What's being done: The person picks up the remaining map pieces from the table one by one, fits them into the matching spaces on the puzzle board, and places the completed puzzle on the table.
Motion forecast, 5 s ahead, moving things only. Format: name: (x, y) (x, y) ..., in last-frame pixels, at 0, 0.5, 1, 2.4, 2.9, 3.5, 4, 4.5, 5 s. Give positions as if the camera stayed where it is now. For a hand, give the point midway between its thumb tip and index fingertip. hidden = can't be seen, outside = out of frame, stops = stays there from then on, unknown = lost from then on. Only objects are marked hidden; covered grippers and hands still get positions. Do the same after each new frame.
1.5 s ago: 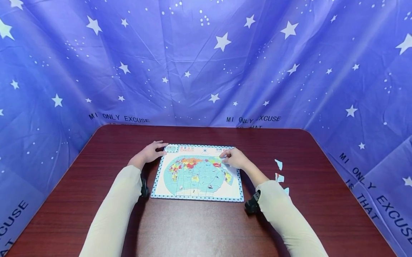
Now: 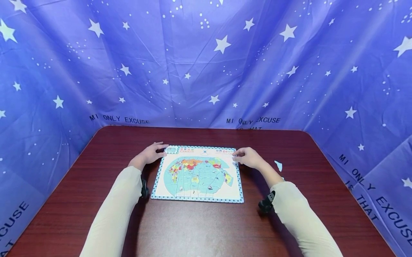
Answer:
right hand: (236, 158) (244, 158) (255, 158) (278, 159) (285, 164) (284, 167) (283, 166) stops

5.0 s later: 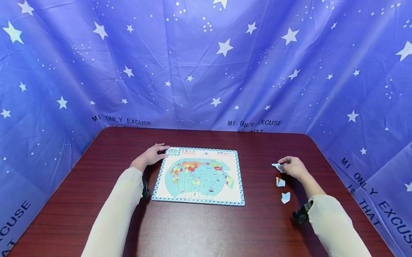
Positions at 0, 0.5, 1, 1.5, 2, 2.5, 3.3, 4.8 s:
narrow light blue puzzle piece: (277, 166) (275, 166) (268, 165) (261, 165) (256, 166) (249, 167) (237, 171) (230, 172)
right hand: (283, 166) (280, 164) (273, 163) (266, 163) (261, 163) (254, 165) (241, 169) (234, 173)

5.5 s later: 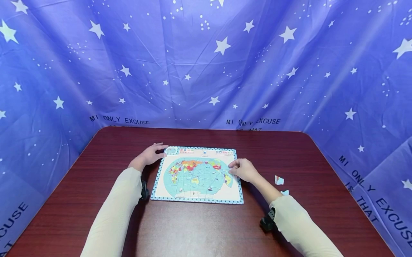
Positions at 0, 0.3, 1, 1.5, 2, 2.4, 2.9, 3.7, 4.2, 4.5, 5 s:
right hand: (232, 171) (232, 170) (246, 168) (265, 170) (278, 176) (285, 180) (284, 183) (284, 183) (283, 180) (282, 179) (279, 179)

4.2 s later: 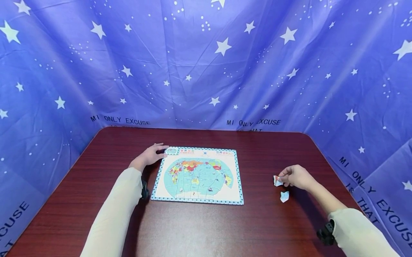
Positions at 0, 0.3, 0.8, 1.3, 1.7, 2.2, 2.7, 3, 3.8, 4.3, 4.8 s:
blue puzzle piece with red and orange edge: (278, 181) (277, 181) (274, 180) (269, 177) (263, 177) (256, 178) (249, 178) (246, 179) (235, 183) (230, 185) (227, 187)
right hand: (283, 181) (282, 180) (279, 179) (273, 177) (268, 177) (261, 177) (254, 178) (250, 178) (239, 181) (234, 184) (231, 186)

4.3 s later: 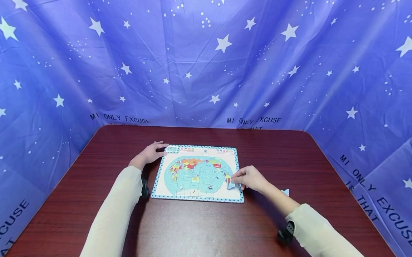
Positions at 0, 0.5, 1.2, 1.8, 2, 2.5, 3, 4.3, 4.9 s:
right hand: (234, 182) (231, 185) (232, 185) (231, 186) (231, 186) (230, 189) stops

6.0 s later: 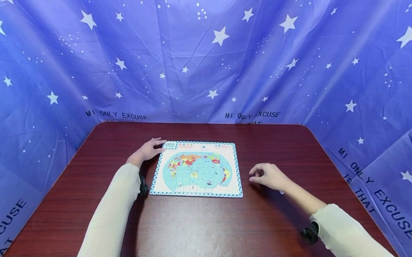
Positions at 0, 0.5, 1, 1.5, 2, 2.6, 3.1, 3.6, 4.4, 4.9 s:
wide notched light blue puzzle piece: (282, 192) (282, 192) (283, 188) (284, 188) (283, 188) (284, 188) (283, 186) (282, 185) (271, 182) (265, 180)
right hand: (254, 178) (272, 181) (289, 189) (290, 190) (289, 190) (289, 189) (289, 183) (286, 181) (275, 177) (269, 175)

